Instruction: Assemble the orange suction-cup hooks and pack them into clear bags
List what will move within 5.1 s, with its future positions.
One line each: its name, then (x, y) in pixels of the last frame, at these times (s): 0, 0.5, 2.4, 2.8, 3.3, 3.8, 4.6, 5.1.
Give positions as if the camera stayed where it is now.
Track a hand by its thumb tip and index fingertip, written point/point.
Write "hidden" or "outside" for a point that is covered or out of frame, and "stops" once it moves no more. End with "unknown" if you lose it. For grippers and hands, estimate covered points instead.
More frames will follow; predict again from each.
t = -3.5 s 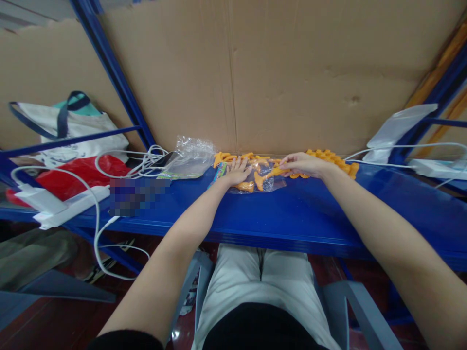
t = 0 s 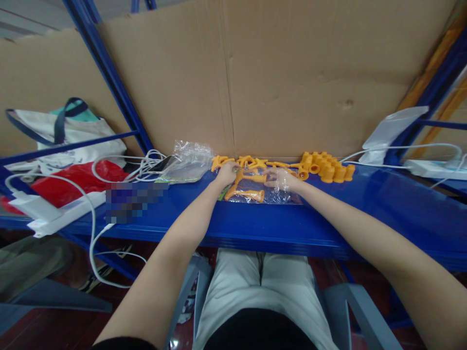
orange suction-cup hook: hidden hidden (287, 174) (292, 157) (291, 163) (287, 164) (279, 179) (270, 175)
left hand: (232, 170)/(240, 168) (239, 167)/(245, 164) (249, 171)/(250, 170) (249, 171)/(250, 170) (249, 172)/(250, 170) (249, 172)/(251, 170) (249, 172)/(251, 170) (246, 163)/(251, 161)
right hand: (264, 184)/(259, 177) (263, 181)/(264, 183) (291, 175)/(279, 171) (286, 156)/(291, 156) (286, 169)/(287, 169) (284, 173)/(290, 175) (284, 186)/(290, 184) (280, 180)/(285, 184)

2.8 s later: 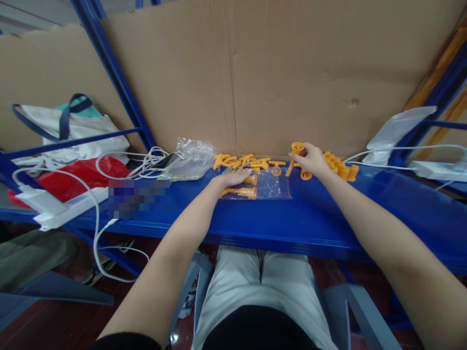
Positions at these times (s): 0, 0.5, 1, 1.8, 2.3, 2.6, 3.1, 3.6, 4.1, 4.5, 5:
orange suction-cup hook: (295, 157) (294, 162) (289, 163) (281, 178) (273, 174) (272, 173) (268, 177) (264, 174) (262, 178) (263, 176) (263, 173)
right hand: (289, 155)/(294, 155) (289, 168)/(290, 169) (287, 172)/(292, 174) (286, 186)/(293, 183) (282, 179)/(287, 183) (282, 178)/(285, 183) (278, 178)/(281, 183) (274, 175)/(265, 174) (262, 177)/(258, 176) (264, 176)/(264, 172) (270, 175)/(267, 174)

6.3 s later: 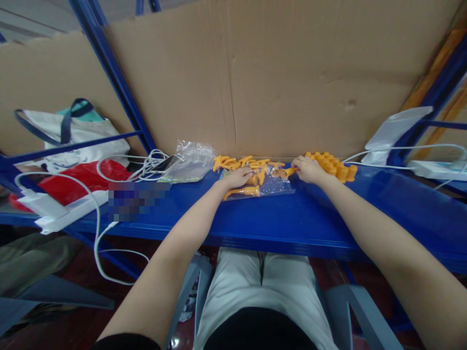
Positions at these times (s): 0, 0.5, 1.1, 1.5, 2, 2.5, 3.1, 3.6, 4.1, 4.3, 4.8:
orange suction-cup hook: (290, 172) (292, 172) (273, 178) (268, 179) (265, 182) (262, 186) (264, 183) (264, 183) (263, 183) stops
left hand: (251, 174)/(257, 173) (252, 174)/(257, 172) (231, 170)/(224, 172) (237, 177)/(228, 184) (245, 173)/(233, 186) (253, 181)/(236, 186) (252, 180)/(236, 187) (245, 170)/(236, 183) (246, 170)/(240, 183) (247, 172)/(241, 183) (246, 174)/(237, 183)
right hand: (297, 170)/(290, 169) (302, 169)/(295, 170) (278, 179)/(275, 178) (273, 179)/(271, 180) (266, 185)/(269, 186) (266, 184)/(269, 187) (269, 183)/(285, 184) unknown

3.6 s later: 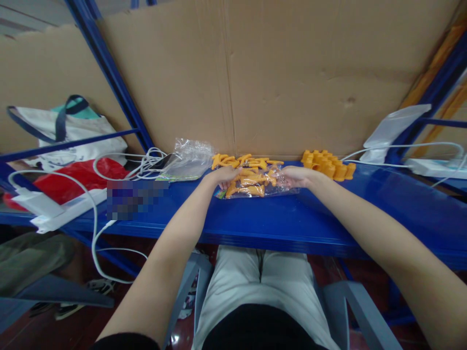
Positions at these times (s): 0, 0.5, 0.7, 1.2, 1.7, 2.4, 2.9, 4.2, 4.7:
orange suction-cup hook: (275, 165) (275, 165) (275, 165) (275, 165) (275, 165) (275, 165) (275, 165) (273, 167) (299, 163)

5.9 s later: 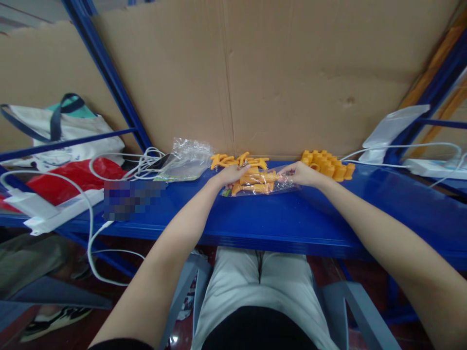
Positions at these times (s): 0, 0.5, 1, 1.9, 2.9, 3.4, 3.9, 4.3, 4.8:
left hand: (251, 166)/(244, 178) (261, 172)/(248, 167) unknown
right hand: (277, 180)/(278, 180) (277, 172)/(275, 170) (281, 174)/(290, 176) (277, 177)/(286, 176) (274, 178)/(282, 179) (272, 180)/(277, 181) (274, 185)/(280, 186) stops

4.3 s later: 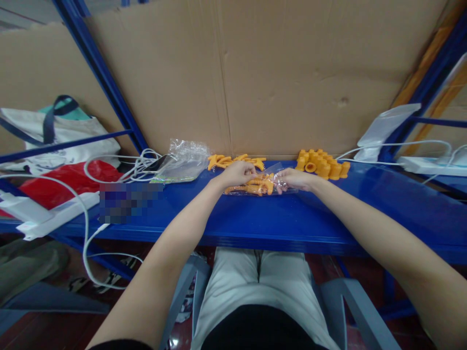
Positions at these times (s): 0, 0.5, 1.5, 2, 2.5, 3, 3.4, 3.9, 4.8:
clear plastic bag with printed header: (258, 182) (258, 183) (262, 183) (265, 183) (267, 187) (267, 183) (268, 187) stops
left hand: (254, 176)/(253, 179) (252, 180)/(252, 181) (254, 172)/(244, 181) (248, 173)/(245, 177) (254, 173)/(251, 180) (258, 164)/(257, 168) (255, 164)/(257, 166) (255, 171)/(250, 169) (247, 177)/(248, 173)
right hand: (270, 184)/(276, 187) (273, 184)/(276, 188) (285, 169)/(288, 172) (289, 162)/(299, 168) (287, 174)/(291, 175) (284, 165)/(292, 164) (283, 167)/(289, 167) (280, 173)/(282, 171) (286, 175)/(286, 174)

